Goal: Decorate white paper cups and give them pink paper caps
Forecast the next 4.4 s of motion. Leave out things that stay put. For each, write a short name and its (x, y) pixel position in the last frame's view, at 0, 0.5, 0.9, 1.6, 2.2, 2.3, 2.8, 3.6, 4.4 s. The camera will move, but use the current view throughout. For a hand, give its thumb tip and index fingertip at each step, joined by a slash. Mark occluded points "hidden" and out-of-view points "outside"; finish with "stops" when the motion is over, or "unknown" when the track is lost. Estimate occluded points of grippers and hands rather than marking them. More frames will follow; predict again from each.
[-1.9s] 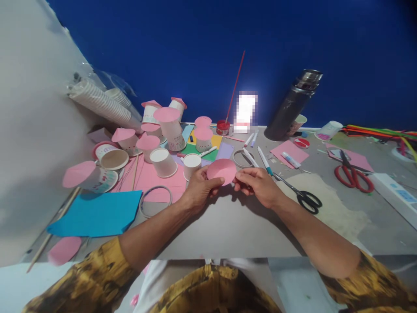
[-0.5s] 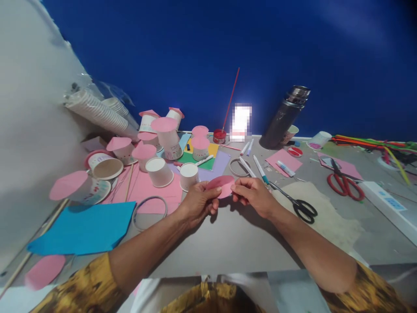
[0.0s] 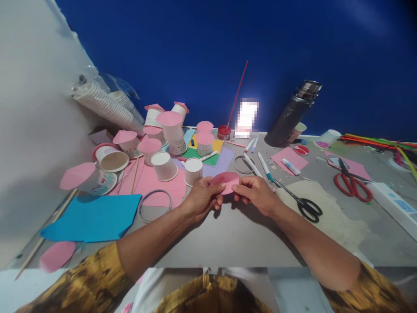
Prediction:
pink paper circle cap: (225, 183) (227, 176) (229, 174) (228, 177) (229, 178) (229, 178) (232, 178) (227, 181) (223, 173)
left hand: (229, 184)/(224, 185) (223, 178)/(219, 188) (224, 180)/(216, 187) (229, 183)/(220, 187) (228, 184)/(218, 189) (228, 184)/(218, 189) (227, 183)/(222, 191) (229, 186)/(221, 190) (226, 182)/(216, 189)
right hand: (231, 187)/(238, 197) (233, 183)/(239, 193) (236, 183)/(240, 194) (233, 182)/(238, 193) (233, 181)/(238, 195) (233, 182)/(238, 195) (232, 189)/(235, 196) (232, 188)/(236, 196) (292, 169)/(293, 169)

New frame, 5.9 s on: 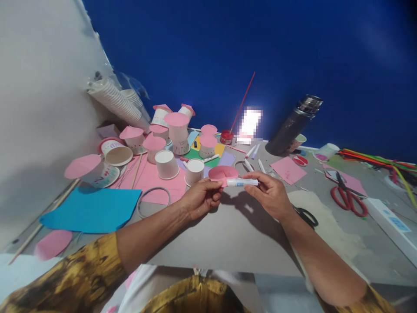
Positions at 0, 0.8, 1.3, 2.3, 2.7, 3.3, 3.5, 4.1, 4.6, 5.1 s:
pink paper circle cap: (223, 175) (225, 176) (225, 175) (225, 175) (223, 173) (226, 175) (229, 178) (231, 180) (243, 171) (235, 174)
white glue stick: (242, 183) (238, 187) (240, 184) (239, 186) (258, 169) (257, 180) (245, 185) (245, 183) (262, 174) (255, 183)
left hand: (224, 183)/(220, 184) (226, 186)/(220, 190) (228, 184)/(224, 188) (230, 184)/(224, 188) (227, 181)/(217, 188) (226, 180)/(223, 186) (229, 184)/(230, 184) (231, 188)/(232, 188) (230, 183)/(224, 181) (229, 181)/(226, 184)
right hand: (244, 185)/(242, 180) (243, 189)/(238, 183) (246, 187)/(240, 180) (245, 189)/(239, 183) (264, 173)/(255, 169) (240, 182)/(242, 186) (226, 187)/(231, 191) (229, 186)/(235, 190) (246, 179)/(254, 186) (235, 184)/(236, 187)

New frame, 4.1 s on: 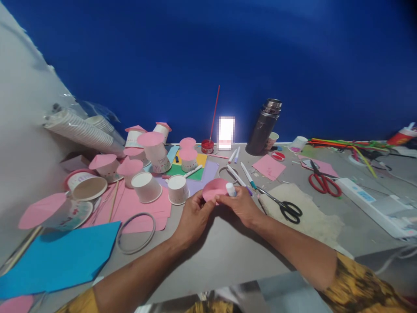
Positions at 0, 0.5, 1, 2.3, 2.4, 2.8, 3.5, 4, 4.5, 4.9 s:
pink paper circle cap: (216, 190) (225, 179) (218, 183) (219, 202) (218, 205) (220, 205) (221, 206) (220, 207) (221, 211) (224, 213)
white glue stick: (231, 190) (246, 177) (239, 188) (250, 210) (246, 215) (238, 214) (223, 195) (227, 196) (229, 198) (233, 192)
left hand: (217, 198)/(218, 198) (214, 194)/(209, 193) (213, 192)/(211, 195) (214, 200)/(215, 203) (215, 201)/(214, 204) (218, 199)/(217, 202) (212, 195)/(214, 201) (212, 198)/(218, 197) (214, 200)/(221, 202) (215, 202)/(222, 204)
right hand: (215, 196)/(222, 199) (229, 186)/(239, 191) (219, 194)/(221, 196) (229, 204)/(222, 205) (226, 209)/(218, 208) (224, 205)/(217, 200) (229, 194)/(224, 198) (224, 199)/(225, 195) (226, 200)/(226, 197) (230, 192)/(229, 189)

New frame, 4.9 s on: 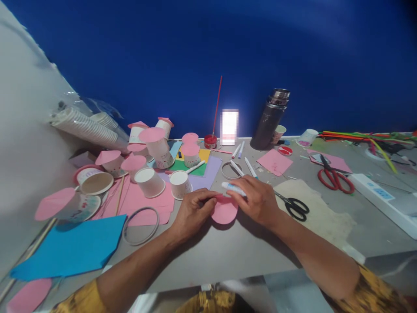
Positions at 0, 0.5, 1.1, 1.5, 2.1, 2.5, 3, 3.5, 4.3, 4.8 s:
pink paper circle cap: (224, 210) (222, 206) (222, 213) (223, 202) (228, 191) (213, 192) (217, 191) (215, 195) (213, 189) (211, 188)
white glue stick: (234, 189) (243, 184) (238, 196) (244, 200) (243, 208) (242, 206) (241, 183) (239, 184) (235, 182) (227, 195)
left hand: (215, 199)/(223, 200) (214, 197)/(219, 198) (218, 200)/(221, 207) (224, 205)/(219, 186) (209, 189)/(211, 196) (216, 195)/(212, 201) (214, 193)/(214, 202) (215, 195)/(212, 204) (213, 191)/(205, 200) (216, 193)/(214, 202)
right hand: (230, 189)/(230, 186) (229, 195)/(232, 190) (226, 198)/(233, 204) (228, 194)/(232, 198) (240, 191)/(237, 194) (233, 195)/(228, 193) (226, 192)/(233, 193) (227, 196)/(233, 195) (235, 182)/(234, 192) (226, 193)/(229, 201)

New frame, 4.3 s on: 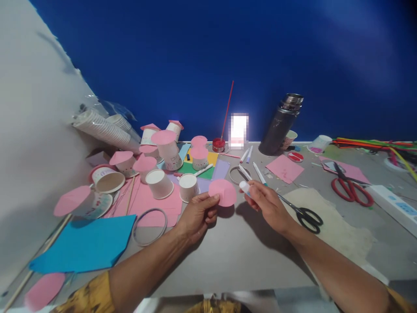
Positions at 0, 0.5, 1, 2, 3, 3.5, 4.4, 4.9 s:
pink paper circle cap: (222, 193) (221, 192) (223, 192) (224, 196) (228, 202) (230, 197) (223, 207) (225, 207)
white glue stick: (246, 188) (236, 200) (235, 201) (244, 188) (248, 190) (250, 188) (268, 168) (306, 155)
left hand: (223, 196)/(214, 204) (226, 198)/(223, 207) (226, 197)/(223, 208) (223, 197)/(217, 205) (226, 199)/(220, 212) (228, 202)/(223, 207) (220, 201)/(214, 202) (223, 200)/(217, 199)
right hand: (246, 187)/(244, 198) (236, 199)/(238, 207) (235, 199)/(233, 208) (242, 192)/(241, 196) (237, 198)/(242, 201) (240, 195)/(243, 198) (266, 172)/(264, 170) (295, 154)/(297, 164)

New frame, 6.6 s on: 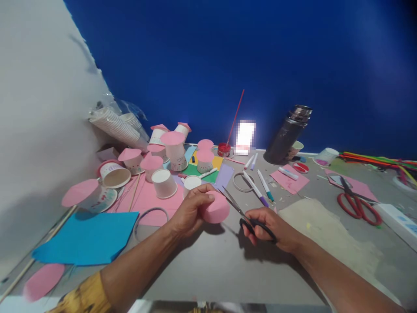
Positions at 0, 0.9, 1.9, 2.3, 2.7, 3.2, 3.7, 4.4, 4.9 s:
pink paper circle cap: (215, 207) (216, 208) (216, 211) (216, 211) (227, 215) (237, 220) (234, 215) (230, 223) (234, 210)
black-handled scissors: (246, 219) (243, 221) (243, 220) (242, 221) (250, 208) (258, 198) (314, 224) (318, 227) (318, 225)
left hand: (216, 198)/(213, 200) (217, 198)/(213, 200) (220, 201)/(215, 203) (220, 201)/(215, 204) (231, 206)/(224, 209) (238, 216)/(233, 218) (232, 212)/(231, 213) (232, 216)/(235, 204) (223, 206)/(232, 199)
right hand: (252, 232)/(246, 237) (241, 233)/(247, 239) (242, 233)/(245, 242) (241, 231)/(246, 240) (241, 225)/(237, 211) (248, 212)/(248, 205) (317, 232)/(327, 232) (324, 234)/(330, 239) (310, 224)/(309, 213)

